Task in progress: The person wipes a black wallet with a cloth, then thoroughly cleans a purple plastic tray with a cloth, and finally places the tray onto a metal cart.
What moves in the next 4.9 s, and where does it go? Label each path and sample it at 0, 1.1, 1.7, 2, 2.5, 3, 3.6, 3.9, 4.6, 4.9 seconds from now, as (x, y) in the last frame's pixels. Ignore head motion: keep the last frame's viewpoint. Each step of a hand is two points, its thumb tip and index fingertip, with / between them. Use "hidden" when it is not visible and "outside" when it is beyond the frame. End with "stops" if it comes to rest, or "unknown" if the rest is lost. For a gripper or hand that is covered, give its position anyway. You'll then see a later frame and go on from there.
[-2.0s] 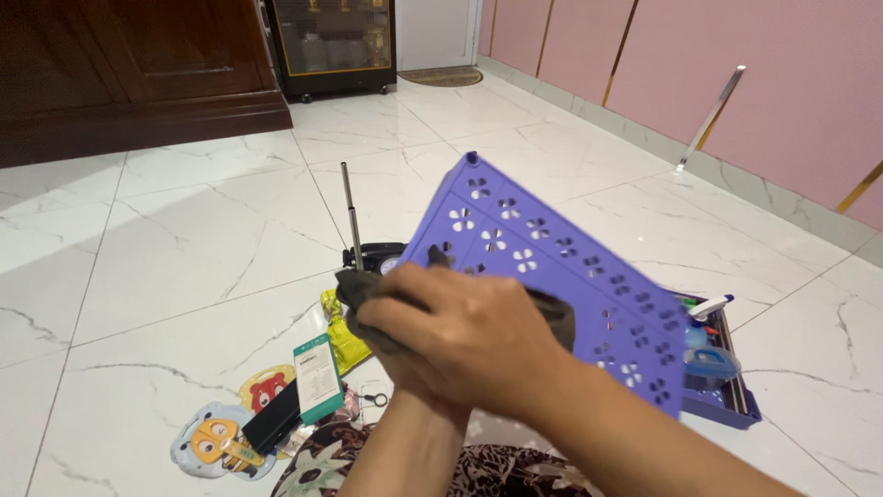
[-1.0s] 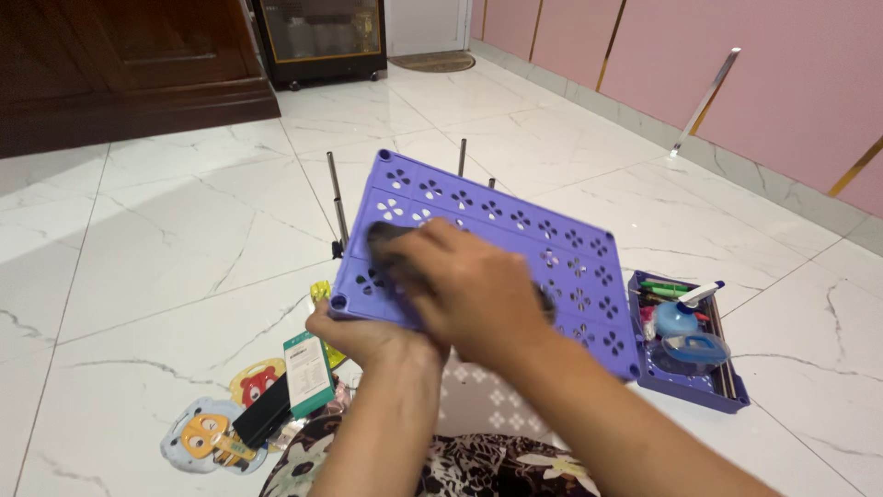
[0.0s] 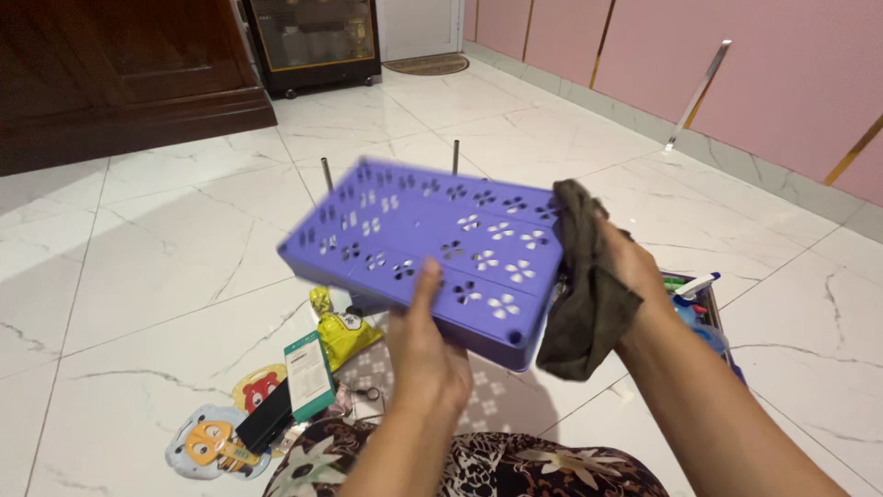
purple plastic tray with flower cutouts: (435, 248) (423, 239) (435, 262) (422, 266) (476, 229) (570, 287) (491, 343) (421, 280) (447, 243) (458, 239)
dark olive cloth: (586, 283) (540, 239) (577, 240) (506, 300) (607, 270) (588, 147) (461, 275) (490, 350) (616, 262) (657, 285)
left hand: (412, 267)/(416, 276) (445, 262)/(429, 247) (450, 279)/(438, 275) (434, 278)/(422, 276) (470, 285)/(465, 252) (535, 353)/(528, 291) (414, 259)/(452, 259) (351, 257)/(384, 243) (346, 252)/(381, 227) (345, 244)/(390, 222)
right hand: (598, 210)/(575, 216) (521, 224)/(543, 207) (562, 214)/(582, 214) (491, 287)/(515, 261) (593, 226)/(604, 222) (561, 107)/(580, 99) (457, 292)/(446, 256) (505, 374)/(493, 334) (632, 221)/(630, 218) (655, 205)/(602, 218)

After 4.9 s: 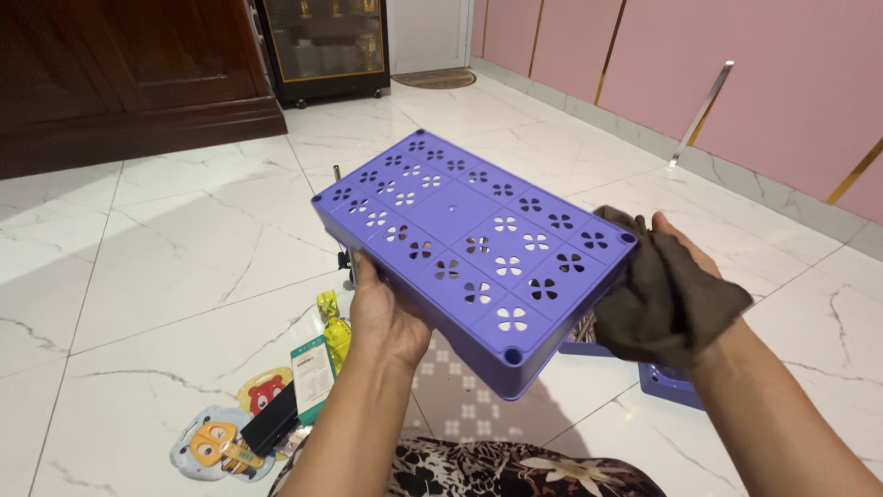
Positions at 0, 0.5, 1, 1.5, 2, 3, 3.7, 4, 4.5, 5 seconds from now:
purple plastic tray with flower cutouts: (466, 246) (510, 244) (535, 214) (477, 263) (482, 286) (530, 312) (532, 317) (519, 325) (513, 323) (533, 285)
dark olive cloth: (660, 293) (594, 305) (564, 316) (551, 290) (545, 268) (583, 259) (492, 245) (558, 231) (531, 222) (603, 198)
left hand: (356, 249)/(400, 229) (455, 259)/(460, 273) (526, 343)/(514, 221) (473, 304)/(445, 238) (462, 297)/(438, 251) (430, 302)/(431, 292) (429, 300)/(429, 285) (427, 307)/(428, 286) (415, 291)/(413, 279) (403, 286)/(412, 278)
right hand: (658, 215)/(606, 227) (583, 254)/(568, 247) (565, 258)/(559, 251) (526, 247)/(521, 238) (505, 224)/(517, 230) (585, 201)/(614, 198) (488, 223)/(494, 193) (555, 201)/(567, 179) (543, 175)/(541, 169) (616, 150)/(621, 133)

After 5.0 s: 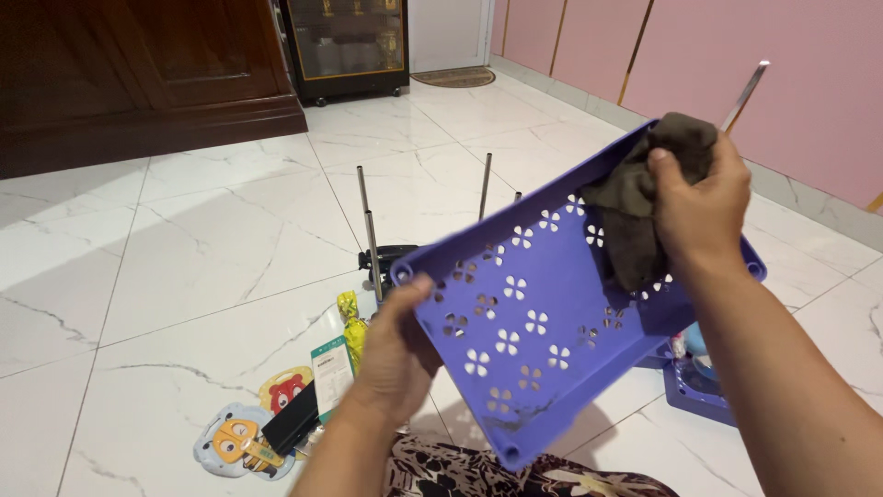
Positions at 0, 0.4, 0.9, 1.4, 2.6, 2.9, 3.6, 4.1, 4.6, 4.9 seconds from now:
purple plastic tray with flower cutouts: (566, 290) (562, 330) (537, 285) (565, 327) (515, 240) (472, 210) (547, 249) (539, 250) (587, 248) (602, 261)
dark olive cloth: (642, 200) (576, 207) (623, 176) (530, 185) (587, 201) (585, 300) (706, 214) (608, 294) (492, 220) (508, 228)
left hand: (432, 287)/(439, 279) (530, 288)/(517, 229) (484, 262)/(487, 217) (489, 275)/(484, 221) (465, 238)/(447, 182) (438, 239)/(413, 192) (426, 238)/(441, 244) (444, 280)/(465, 284) (474, 293)/(484, 296) (465, 296)/(478, 294)
right hand: (658, 149)/(664, 132) (575, 160)/(568, 139) (650, 116)/(665, 104) (531, 146)/(545, 121) (606, 127)/(637, 160) (570, 261)/(614, 266) (728, 151)/(728, 152) (590, 277)/(619, 238) (493, 244)/(500, 177) (521, 242)/(512, 181)

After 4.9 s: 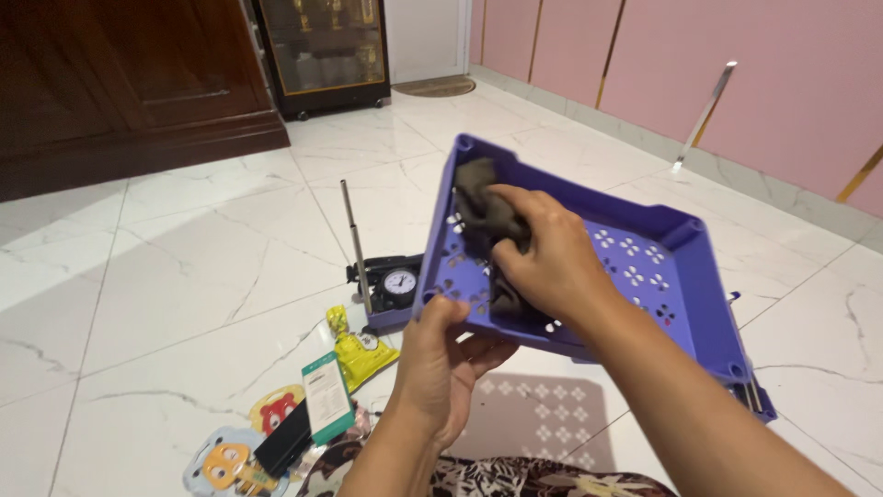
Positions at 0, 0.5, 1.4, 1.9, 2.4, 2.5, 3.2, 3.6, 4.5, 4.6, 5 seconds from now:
purple plastic tray with flower cutouts: (586, 262) (543, 261) (535, 263) (602, 292) (610, 273) (610, 277) (486, 238) (534, 239) (439, 200) (434, 186) (421, 171)
dark olive cloth: (494, 235) (536, 286) (521, 314) (507, 249) (432, 264) (502, 229) (574, 248) (448, 211) (469, 300) (461, 279) (440, 265)
left hand: (456, 303)/(469, 301) (426, 295)/(447, 293) (420, 293)/(440, 287) (457, 308)/(477, 310) (434, 290)/(460, 295) (449, 293)/(463, 296) (388, 268)/(410, 264) (416, 269)/(430, 258) (330, 202)/(347, 212) (384, 221)/(406, 230) (404, 257)/(417, 250)
right hand: (507, 247)/(495, 189) (558, 281)/(517, 255) (558, 323)/(508, 317) (522, 220)/(519, 201) (456, 269)/(427, 237) (513, 203)/(504, 184) (569, 230)/(564, 205) (459, 217)/(440, 179) (499, 361)/(464, 296) (474, 340)/(453, 270) (466, 301)/(444, 241)

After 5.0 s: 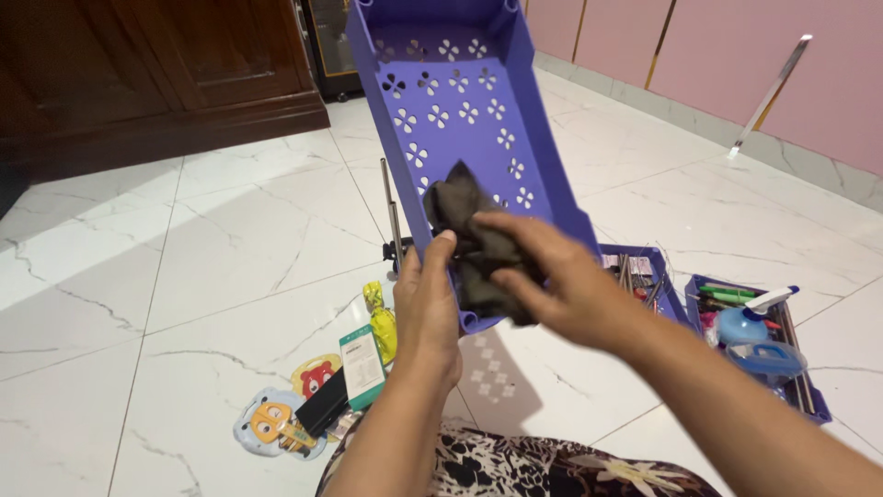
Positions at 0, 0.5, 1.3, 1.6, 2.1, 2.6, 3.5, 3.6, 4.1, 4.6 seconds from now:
purple plastic tray with flower cutouts: (462, 145) (463, 140) (462, 154) (434, 144) (428, 144) (426, 216) (493, 244) (491, 245) (519, 172) (587, 201)
dark olive cloth: (479, 242) (485, 216) (606, 184) (565, 240) (601, 233) (531, 247) (611, 241) (625, 288) (578, 290) (709, 174)
left hand: (442, 231)/(455, 226) (463, 243)/(461, 233) (440, 230)/(450, 229) (418, 229)/(433, 232) (424, 230)/(438, 223) (460, 259)/(407, 246) (474, 288)/(454, 257) (470, 285)/(433, 241) (502, 250)/(419, 256) (541, 288)/(509, 269)
right hand: (503, 279)/(483, 217) (524, 262)/(500, 207) (609, 204)/(606, 153) (570, 248)/(571, 209) (611, 223)/(613, 182) (544, 257)/(538, 205) (627, 160)/(611, 150) (615, 183)/(595, 217) (566, 254)/(618, 229) (749, 98)/(759, 103)

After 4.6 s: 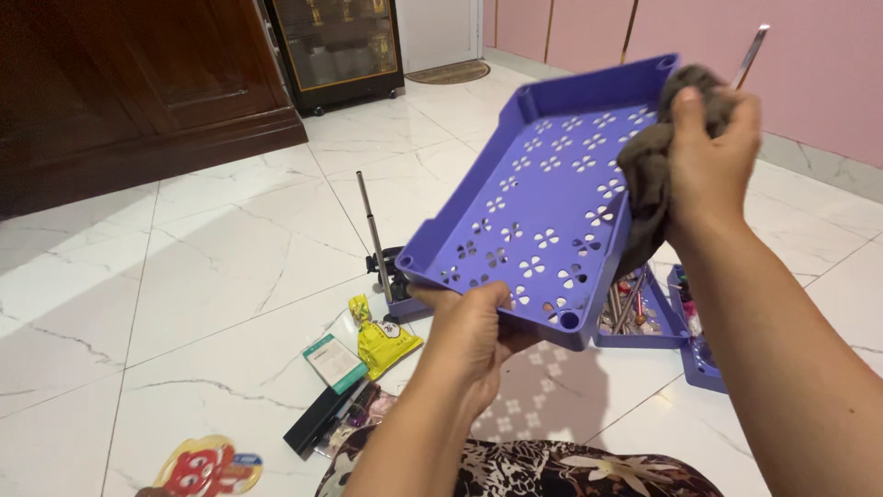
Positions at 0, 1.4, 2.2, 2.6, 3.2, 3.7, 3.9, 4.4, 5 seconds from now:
purple plastic tray with flower cutouts: (545, 200) (450, 198) (483, 238) (508, 258) (507, 290) (521, 326) (509, 286) (501, 301) (456, 273)
dark olive cloth: (660, 166) (579, 310) (608, 328) (646, 283) (576, 232) (503, 199) (544, 200) (447, 198) (517, 284)
left hand: (506, 290)/(476, 273) (489, 240)/(416, 244) (445, 280)/(376, 252) (429, 310)/(401, 212) (472, 213)/(455, 208) (426, 200)/(469, 175) (404, 195)/(462, 176) (397, 206)/(436, 176) (339, 205)/(398, 174)
right hand: (689, 91)/(700, 95) (609, 245)/(619, 246) (671, 258)/(665, 252) (643, 207)/(619, 204) (530, 250)/(570, 187) (497, 204)/(518, 145) (538, 159)/(547, 117) (468, 220)/(473, 162) (512, 288)/(514, 249)

